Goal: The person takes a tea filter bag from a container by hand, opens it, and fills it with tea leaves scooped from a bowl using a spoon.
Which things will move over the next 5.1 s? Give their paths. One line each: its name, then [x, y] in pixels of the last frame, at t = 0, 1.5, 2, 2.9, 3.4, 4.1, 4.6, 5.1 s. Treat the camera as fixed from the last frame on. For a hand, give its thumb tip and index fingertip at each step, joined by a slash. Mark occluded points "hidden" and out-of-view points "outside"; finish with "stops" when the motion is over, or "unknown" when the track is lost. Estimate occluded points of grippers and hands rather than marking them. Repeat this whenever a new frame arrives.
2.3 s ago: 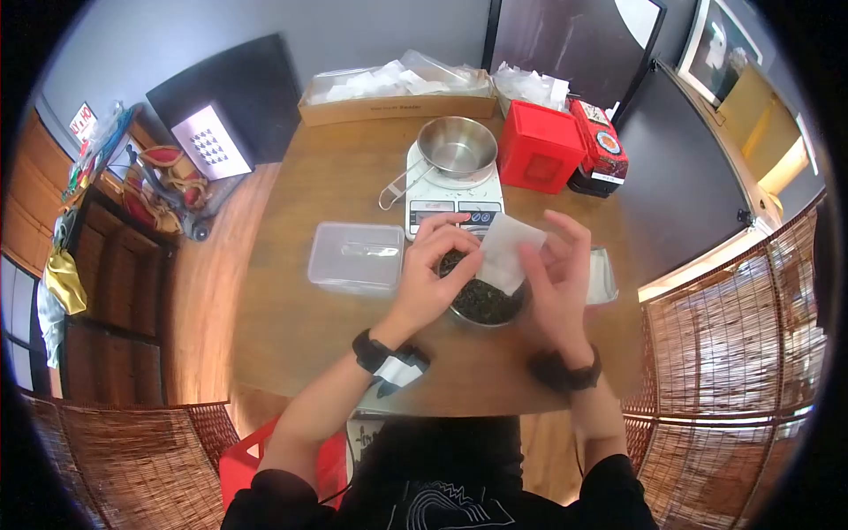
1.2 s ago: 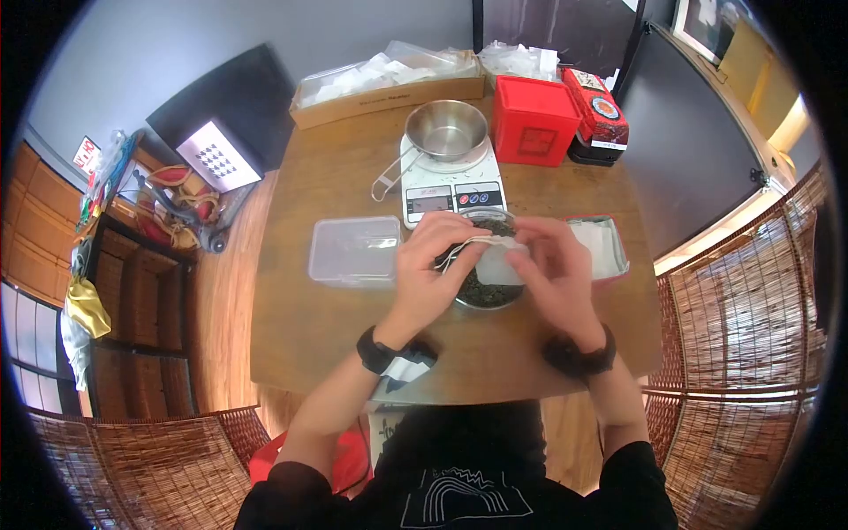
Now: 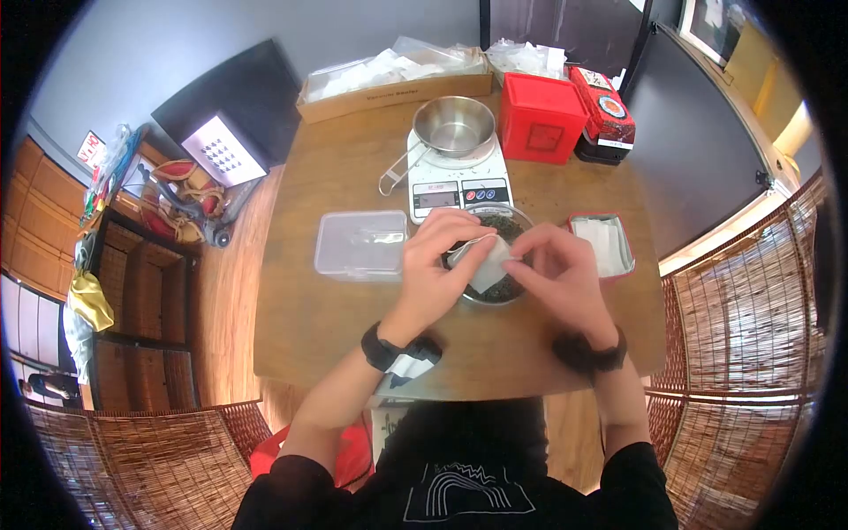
white tea filter bag: [486, 262] [490, 268] [492, 266] [499, 251] [509, 259] [506, 238] [515, 255] [475, 236]
left hand: [486, 244]/[487, 233] [490, 252]/[491, 243] [491, 254]/[497, 243] [496, 259]/[503, 245] [496, 257]/[494, 239] [486, 258]/[500, 204] [519, 261]/[526, 241] [512, 238]/[492, 229]
right hand: [509, 266]/[516, 254] [502, 276]/[512, 259] [508, 268]/[518, 251] [513, 266]/[515, 247] [528, 250]/[535, 242] [537, 284]/[538, 259] [534, 300]/[527, 264] [585, 221]/[580, 221]

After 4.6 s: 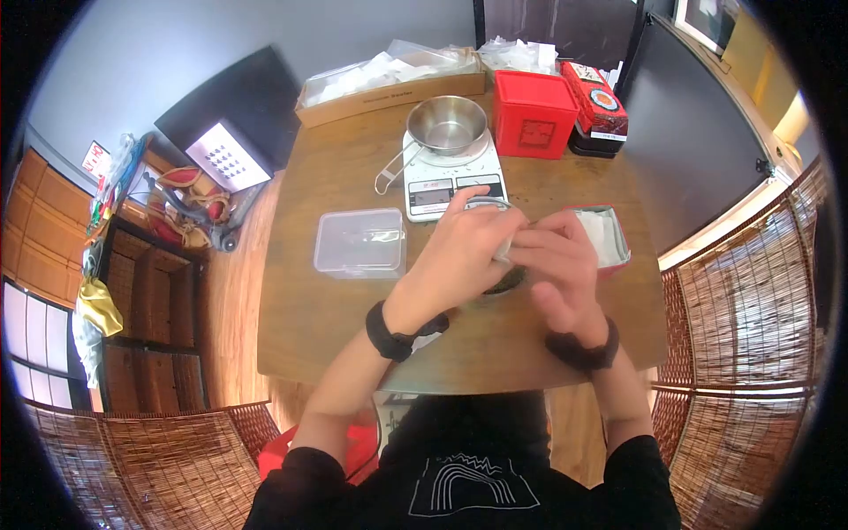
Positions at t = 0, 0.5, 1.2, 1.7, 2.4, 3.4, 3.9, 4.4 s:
white tea filter bag: [504, 248] [464, 231] [453, 222] [459, 217] [467, 231] stops
metal spoon: hidden [535, 226] [517, 227] [535, 215] [532, 228] [552, 223] [539, 222] [532, 224]
left hand: [510, 254]/[515, 234] [500, 231]/[480, 223] [485, 222]/[471, 204] [480, 219]/[467, 190] [488, 233]/[474, 225] [484, 237]/[482, 221] [482, 250]/[480, 222] [495, 247]/[477, 221]
right hand: [521, 290]/[514, 256] [573, 212]/[569, 212] [548, 203]/[537, 208] [598, 196]/[568, 202] [563, 196]/[545, 217] [622, 189]/[595, 202] [614, 189]/[586, 199] [596, 207]/[569, 205]

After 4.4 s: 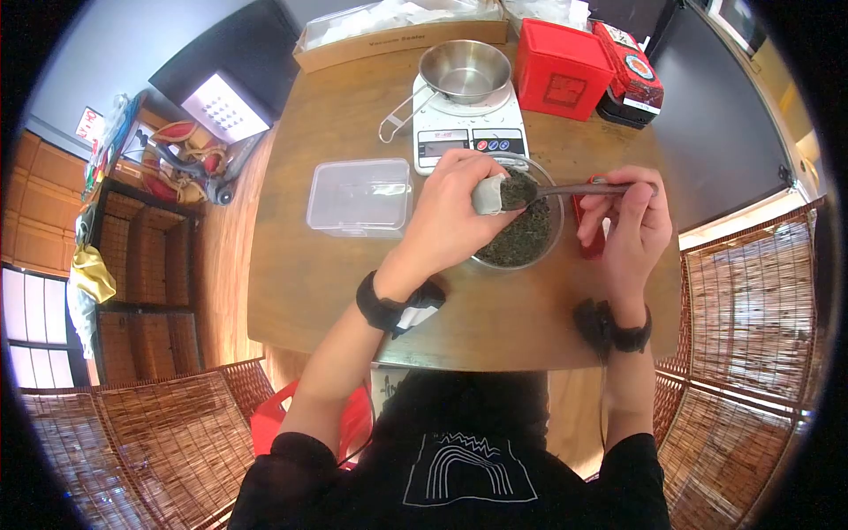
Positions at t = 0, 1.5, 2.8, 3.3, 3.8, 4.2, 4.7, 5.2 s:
white tea filter bag: [489, 195] [486, 190] stops
metal spoon: [567, 189] [578, 203] [565, 202] [543, 211] [559, 202] [589, 194] [575, 181] [571, 204]
left hand: [516, 211]/[498, 179] [515, 201]/[494, 174] [509, 184]/[491, 183] [510, 184]/[491, 182] [511, 191]/[490, 179] stops
right hand: [643, 182]/[609, 174] [651, 237]/[622, 203] [607, 177]/[588, 189] [572, 182]/[547, 199] [616, 164]/[583, 183] [658, 169]/[628, 177] [652, 173]/[619, 170] [641, 235]/[609, 203]

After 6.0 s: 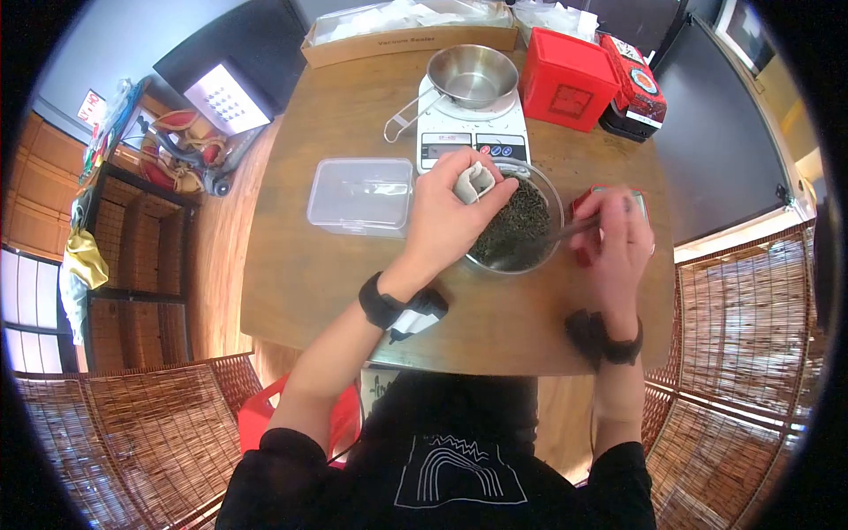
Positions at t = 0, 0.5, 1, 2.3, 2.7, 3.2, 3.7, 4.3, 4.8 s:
white tea filter bag: [474, 184] [471, 184] [478, 184] [490, 193] [490, 197] [488, 196] [487, 195] [485, 195] [480, 192]
metal spoon: [567, 231] [576, 209] [559, 206] [583, 191] [576, 194] [568, 208] [560, 210] [557, 208] [556, 177]
left hand: [509, 187]/[493, 184] [508, 184]/[496, 181] [512, 190]/[502, 180] [508, 212]/[503, 179] [509, 216]/[500, 181] [513, 216]/[498, 178] [515, 213]/[502, 179] [515, 213]/[502, 188] [519, 199]/[499, 173]
right hand: [612, 192]/[583, 210] [626, 192]/[601, 201] [590, 186]/[567, 198] [653, 172]/[622, 176] [646, 179]/[616, 183] [623, 216]/[602, 202] [607, 228]/[589, 206] [604, 232]/[587, 195] [622, 223]/[595, 185]

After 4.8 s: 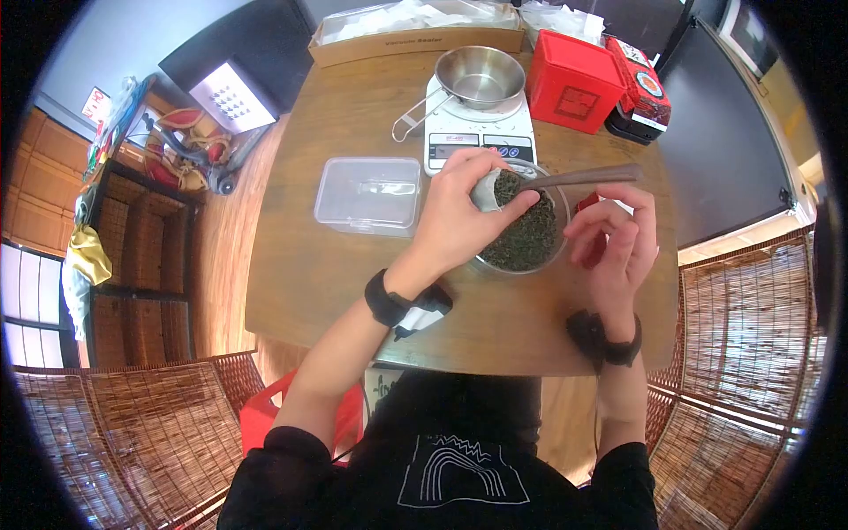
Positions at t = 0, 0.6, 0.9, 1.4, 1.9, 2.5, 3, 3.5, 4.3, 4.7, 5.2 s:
metal spoon: [563, 179] [538, 158] [565, 196] [575, 209] [580, 207] [578, 214] [585, 209] [591, 215] [557, 233] [572, 202] [550, 218]
left hand: [527, 200]/[507, 174] [523, 196]/[507, 181] [525, 212]/[510, 189] [527, 223]/[510, 197] [523, 215]/[506, 185] [518, 206]/[507, 178] [521, 200]/[506, 184] [513, 180]/[499, 180] [511, 184]/[498, 185] [516, 188]/[498, 186] [516, 191]/[501, 188]
right hand: [628, 225]/[602, 187] [621, 218]/[593, 195] [576, 225]/[583, 185] [620, 222]/[593, 192] [622, 223]/[603, 190] [612, 237]/[595, 200] [626, 242]/[609, 204] [640, 202]/[623, 201] [584, 217]/[576, 223] [604, 191]/[595, 196] [573, 202]/[559, 208]

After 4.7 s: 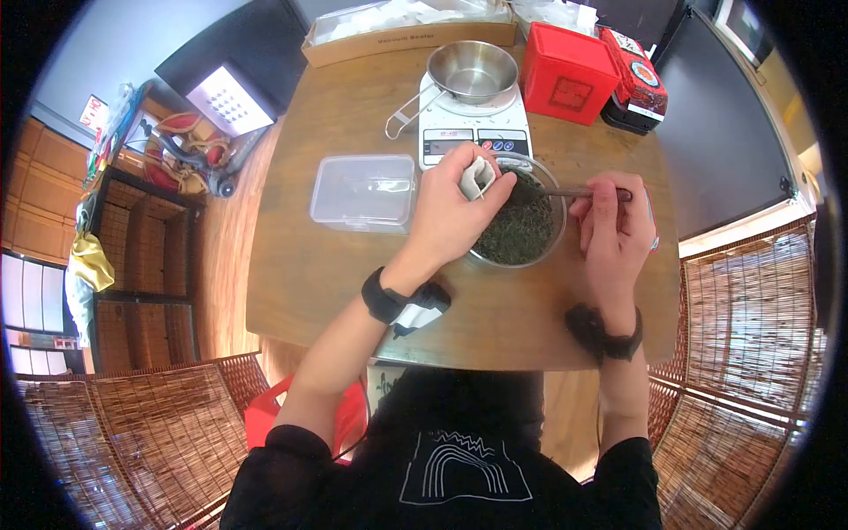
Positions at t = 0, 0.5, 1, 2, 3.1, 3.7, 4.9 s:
metal spoon: [567, 193] [545, 210] [560, 204] [571, 184] [565, 208] [589, 186] [566, 226]
left hand: [509, 181]/[492, 179] [510, 184]/[494, 181] [511, 187]/[497, 183] [510, 203]/[495, 171] [509, 193]/[500, 174] [513, 183]/[496, 177] [512, 192]/[496, 173]
right hand: [599, 181]/[590, 186] [568, 193]/[554, 200] [612, 165]/[589, 183] [643, 167]/[618, 171] [619, 237]/[598, 214] [665, 220]/[636, 202] [618, 187]/[597, 202]

